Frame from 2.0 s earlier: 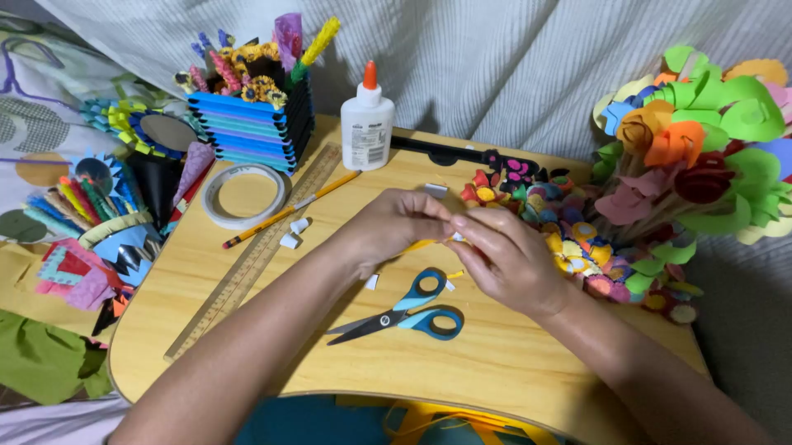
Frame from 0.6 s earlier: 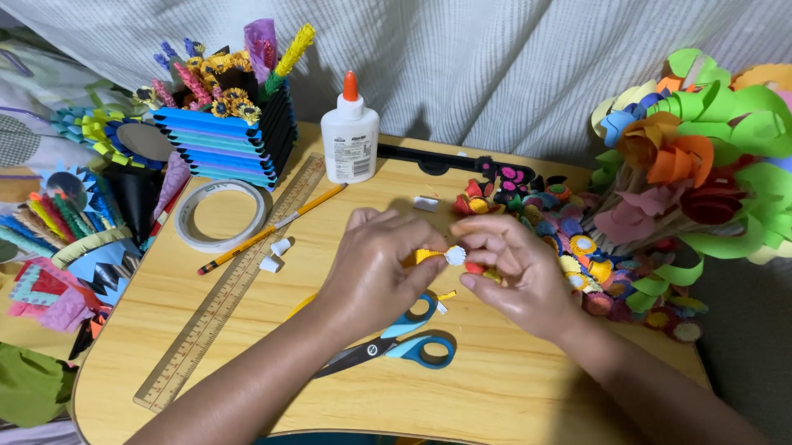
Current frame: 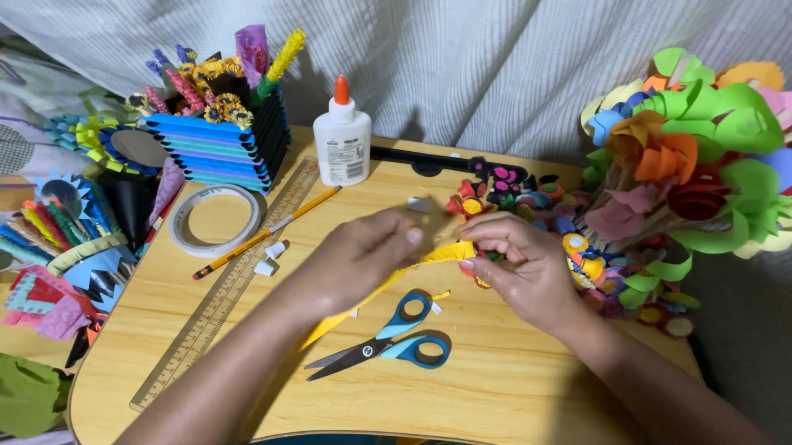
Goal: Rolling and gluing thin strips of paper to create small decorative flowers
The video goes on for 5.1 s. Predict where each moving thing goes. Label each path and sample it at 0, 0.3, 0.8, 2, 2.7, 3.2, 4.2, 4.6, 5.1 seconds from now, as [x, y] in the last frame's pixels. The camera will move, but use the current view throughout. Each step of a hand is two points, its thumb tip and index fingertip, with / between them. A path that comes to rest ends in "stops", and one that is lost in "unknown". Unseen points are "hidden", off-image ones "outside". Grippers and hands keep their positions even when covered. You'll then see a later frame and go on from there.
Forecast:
yellow fringed paper strip with white rolled center: [415, 263] [374, 284] [398, 238] [430, 257] [427, 254] [431, 255] [428, 253] [429, 255] [428, 245]
left hand: [413, 233]/[422, 242] [410, 245]/[419, 235] [365, 227]/[378, 206] [446, 261]/[447, 256] [443, 253]/[449, 252] [454, 264]/[470, 258] [447, 255]/[449, 251] [450, 257]/[452, 256] [448, 251]/[460, 243]
right hand: [463, 263]/[461, 236] [468, 254]/[473, 229] [473, 250]/[476, 227] [455, 264]/[461, 239] [455, 265]/[458, 246] [455, 281]/[461, 258] [465, 257]/[468, 242] [456, 262]/[464, 242] [451, 265]/[458, 243]

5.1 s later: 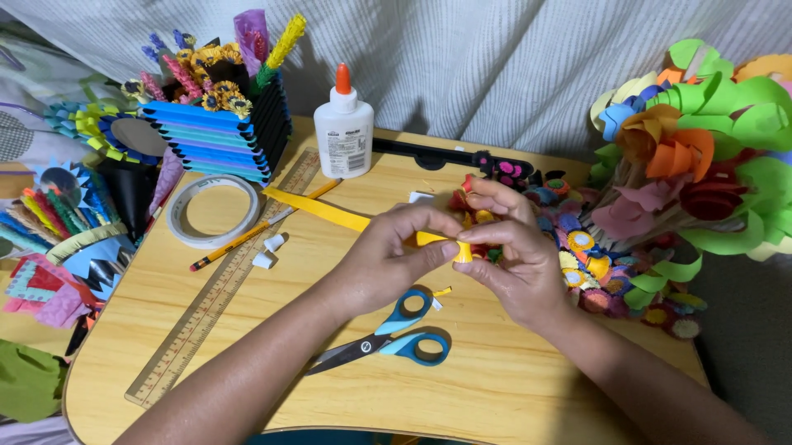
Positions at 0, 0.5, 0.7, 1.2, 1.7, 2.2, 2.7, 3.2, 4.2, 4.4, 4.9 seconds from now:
left hand: [450, 245]/[462, 238] [450, 247]/[460, 239] [455, 248]/[458, 243] [447, 240]/[456, 239] [446, 240]/[456, 239] [448, 242]/[456, 238] [449, 247]/[455, 242] [448, 248]/[451, 244] [447, 250]/[445, 243] [448, 250]/[442, 239] [453, 250]/[459, 222]
right hand: [453, 260]/[460, 238] [448, 264]/[455, 235] [454, 255]/[458, 239] [453, 254]/[461, 233] [454, 256]/[461, 231] [461, 263]/[461, 230] [467, 252]/[467, 230] [464, 261]/[463, 236] [461, 264]/[455, 247] [464, 261]/[454, 244] [467, 256]/[478, 191]

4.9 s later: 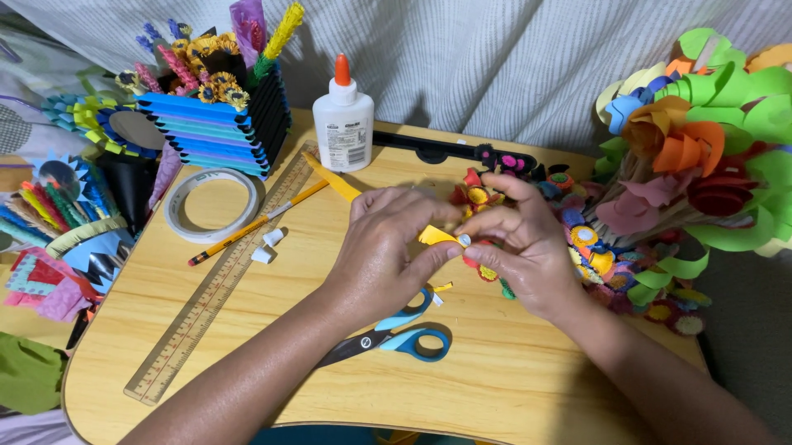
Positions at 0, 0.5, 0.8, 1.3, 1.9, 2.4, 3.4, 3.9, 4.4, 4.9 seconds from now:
left hand: [454, 244]/[460, 217] [453, 241]/[455, 231] [460, 240]/[460, 234] [461, 248]/[465, 238] [452, 238]/[458, 233] [448, 235]/[451, 224] [449, 239]/[445, 229] [444, 240]/[441, 236] [439, 234]/[437, 235] [453, 245]/[465, 238]
right hand: [468, 250]/[479, 184] [456, 259]/[473, 206] [458, 255]/[463, 225] [456, 251]/[481, 203] [458, 257]/[477, 210] [450, 244]/[460, 211] [445, 234]/[451, 218] [449, 234]/[456, 217] [447, 241]/[452, 219] [442, 254]/[451, 220]

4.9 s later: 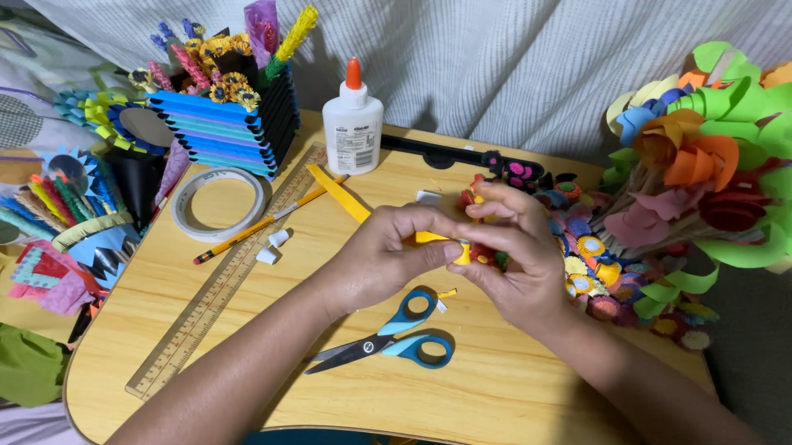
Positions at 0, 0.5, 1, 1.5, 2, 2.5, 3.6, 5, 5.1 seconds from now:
left hand: [460, 252]/[472, 244] [461, 255]/[459, 243] [452, 244]/[450, 241] [450, 240]/[452, 244] [459, 253]/[472, 244] [462, 253]/[455, 244] [457, 247]/[458, 244] [453, 250]/[447, 248] [456, 251]/[451, 249]

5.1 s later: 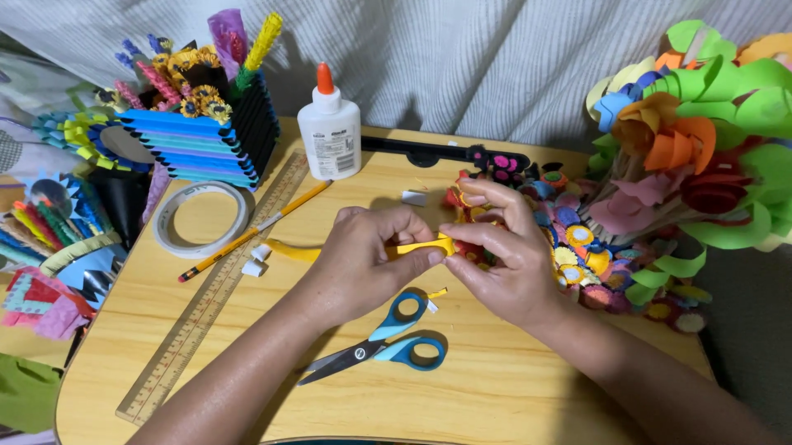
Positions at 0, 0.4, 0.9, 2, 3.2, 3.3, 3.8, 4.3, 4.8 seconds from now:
yellow fringed paper strip with white rolled center: [421, 246] [410, 243] [405, 241] [419, 244] [411, 240] [412, 241] [418, 244] [404, 228] [404, 227]
left hand: [437, 252]/[432, 251] [428, 244]/[425, 247] [425, 241]/[427, 243] [432, 249]/[433, 242] [439, 245]/[452, 240] [437, 247]/[452, 245] [445, 248]/[445, 243] [461, 320]/[487, 278] [439, 276]/[449, 245]
right hand: [436, 251]/[443, 230] [436, 250]/[441, 231] [432, 256]/[439, 233] [436, 254]/[444, 231] [435, 263]/[441, 235] [433, 265]/[441, 235] [436, 252]/[444, 234] [440, 238]/[453, 215] [438, 237]/[451, 213]

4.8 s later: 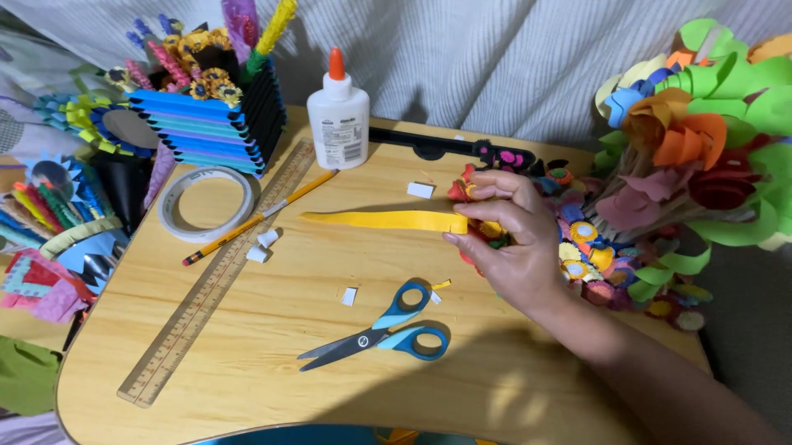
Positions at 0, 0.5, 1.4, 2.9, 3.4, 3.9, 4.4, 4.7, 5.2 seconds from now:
yellow fringed paper strip with white rolled center: [411, 220] [415, 220] [429, 230] [421, 234] [419, 230] [422, 234] [435, 237] [437, 241] [433, 244]
left hand: [452, 267]/[461, 237] [461, 240]/[460, 211] [442, 236]/[440, 235] [444, 241]/[440, 237] [439, 237]/[441, 237] [453, 246]/[463, 237] [456, 247]/[445, 230] [459, 245]/[444, 236] [437, 251]/[430, 240]
right hand: [445, 232]/[459, 207] [452, 231]/[462, 208] [442, 245]/[449, 220] [449, 244]/[454, 222] [444, 250]/[451, 225] [437, 268]/[451, 220] [466, 241]/[450, 213] [454, 245]/[446, 225] [458, 238]/[451, 228]

